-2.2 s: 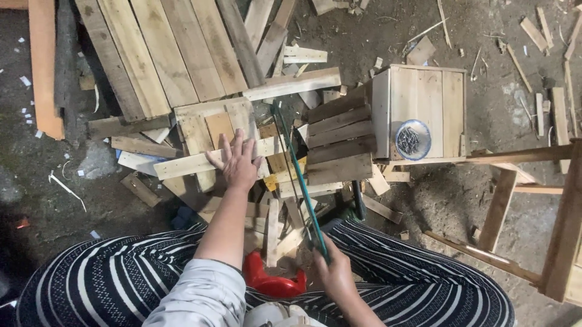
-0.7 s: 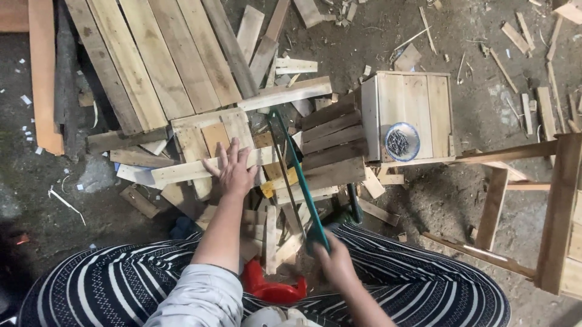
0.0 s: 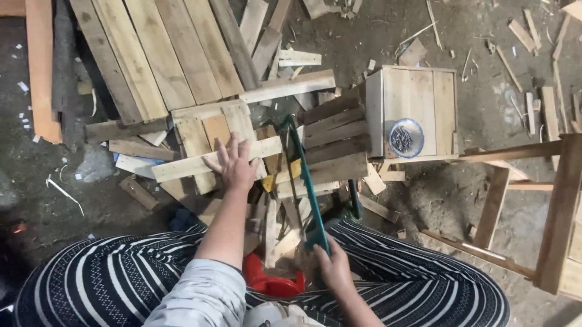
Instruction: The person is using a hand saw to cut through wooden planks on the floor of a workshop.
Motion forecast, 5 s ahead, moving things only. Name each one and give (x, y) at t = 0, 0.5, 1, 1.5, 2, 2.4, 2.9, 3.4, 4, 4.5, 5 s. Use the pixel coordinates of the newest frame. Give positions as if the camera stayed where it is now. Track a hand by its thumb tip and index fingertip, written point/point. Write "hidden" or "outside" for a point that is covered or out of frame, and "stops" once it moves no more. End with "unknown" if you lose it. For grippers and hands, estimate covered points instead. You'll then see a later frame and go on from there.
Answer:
teal hacksaw: (303, 186) (295, 180) (295, 184) (293, 185) (293, 183) (290, 183) (291, 182) (290, 182) (289, 183) (293, 182) (295, 181)
right hand: (317, 249)/(319, 233) (315, 252)/(319, 232) (315, 255)/(319, 235) (309, 253)/(312, 234) (312, 253)/(316, 235) (309, 253)/(311, 233) (309, 250)/(311, 233) (307, 252)/(311, 233) (306, 252)/(309, 230) (309, 249)/(311, 229) (311, 249)/(313, 231)

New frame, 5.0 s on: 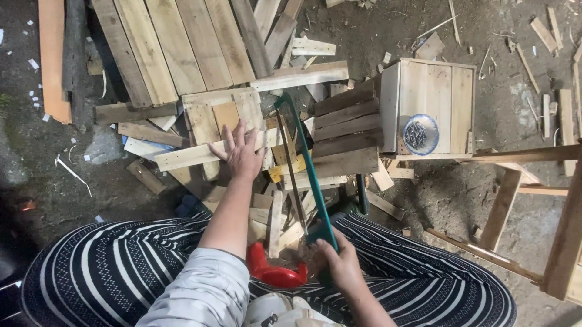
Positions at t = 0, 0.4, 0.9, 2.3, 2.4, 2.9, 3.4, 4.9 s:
teal hacksaw: (306, 174) (306, 165) (304, 169) (488, 123) (515, 137) (507, 139) (471, 129) (307, 150)
small slatted wooden panel: (346, 130) (346, 130) (346, 130) (346, 130) (346, 130) (348, 127) (300, 98) (240, 132)
long pale wooden slat: (219, 150) (221, 148) (221, 147) (207, 150) stops
left hand: (265, 149)/(256, 129) (263, 148)/(259, 129) (267, 147)/(257, 126) (340, 190)/(335, 150) (354, 191)/(347, 150) (345, 143)/(349, 122) (260, 100)/(263, 94) (267, 137)/(248, 111)
right hand: (319, 244)/(321, 226) (326, 248)/(327, 226) (320, 241)/(324, 221) (444, 257)/(456, 226) (453, 260)/(471, 225) (454, 267)/(464, 229) (435, 262)/(441, 228) (322, 226)/(326, 205)

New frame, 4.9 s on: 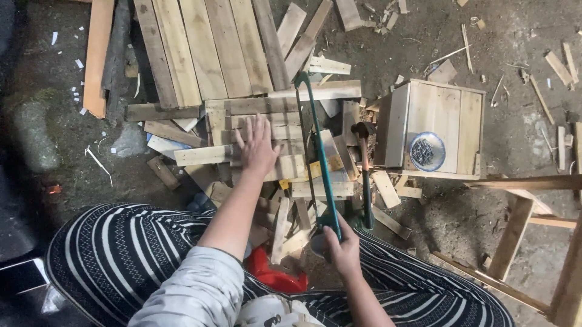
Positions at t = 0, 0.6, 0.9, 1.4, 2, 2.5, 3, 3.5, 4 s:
teal hacksaw: (318, 159) (311, 152) (311, 150) (308, 148) (308, 145) (310, 142) (309, 142) (299, 110) (309, 140)
right hand: (327, 232)/(333, 213) (318, 218)/(327, 201) (318, 217)/(326, 202) (313, 215)/(319, 200) (314, 212)/(321, 199) (314, 207)/(319, 197) (313, 206)/(321, 197) (310, 170)/(309, 170) (320, 202)/(317, 197)

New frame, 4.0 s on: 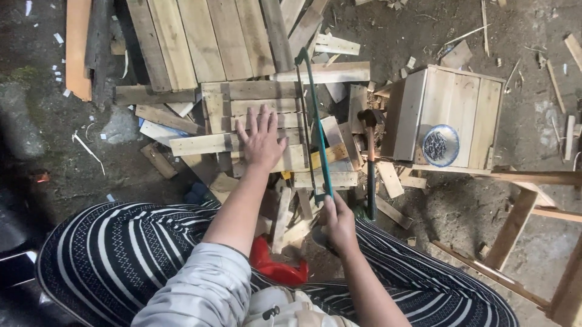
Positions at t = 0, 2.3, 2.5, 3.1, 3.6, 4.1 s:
teal hacksaw: (316, 132) (353, 37) outside outside outside outside
small slatted wooden panel: (254, 124) (280, 139) stops
left hand: (286, 139)/(273, 114) (378, 281)/(399, 283) (398, 304)/(411, 262) (392, 267)/(395, 230) (367, 257)/(369, 256) (383, 277)/(393, 276)
right hand: (327, 199)/(322, 192) (350, 84)/(339, 90) (387, 38)/(390, 38) outside outside outside

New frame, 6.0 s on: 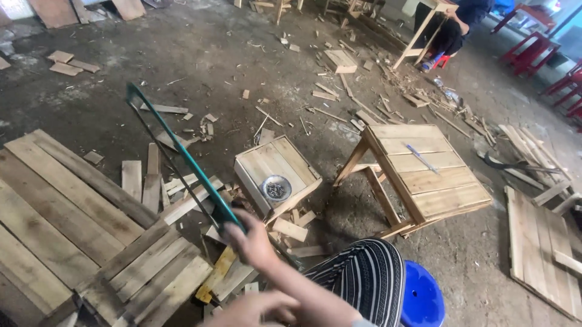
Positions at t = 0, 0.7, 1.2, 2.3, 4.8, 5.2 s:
teal hacksaw: (182, 159) (214, 224) (193, 236) (166, 219) (178, 236) (177, 235)
small slatted wooden panel: (145, 277) (150, 262) (145, 268) (145, 272) (127, 266) (127, 266)
left hand: (290, 322)/(299, 303) (166, 250)/(138, 237) (168, 253)/(140, 245) (166, 256)/(139, 249) unknown
right hand: (227, 228)/(224, 211) (245, 265)/(245, 253) (232, 274)/(234, 259) (201, 242)/(198, 233) (216, 281)/(215, 255) (214, 280)/(215, 255)

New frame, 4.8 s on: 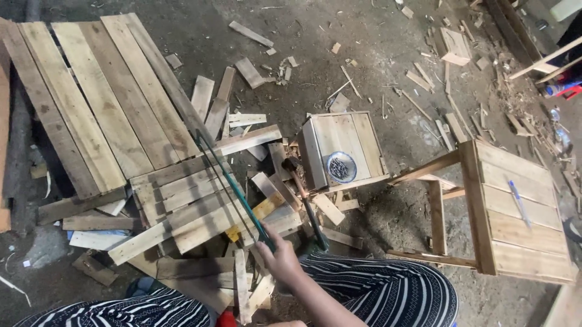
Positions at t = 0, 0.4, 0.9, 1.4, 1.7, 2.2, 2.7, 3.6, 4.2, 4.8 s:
teal hacksaw: (233, 189) (232, 187) (226, 189) (237, 189) (225, 173) (235, 184) (227, 176) (221, 170) (216, 155) (228, 173)
right hand: (257, 245)/(260, 219) (256, 244)/(260, 220) (254, 245)/(257, 222) (261, 241)/(266, 219) (262, 238)/(266, 214) (261, 236)/(267, 213) (251, 223)/(254, 199) (243, 217)/(243, 197) (248, 202)/(244, 186) (263, 222)/(258, 206)

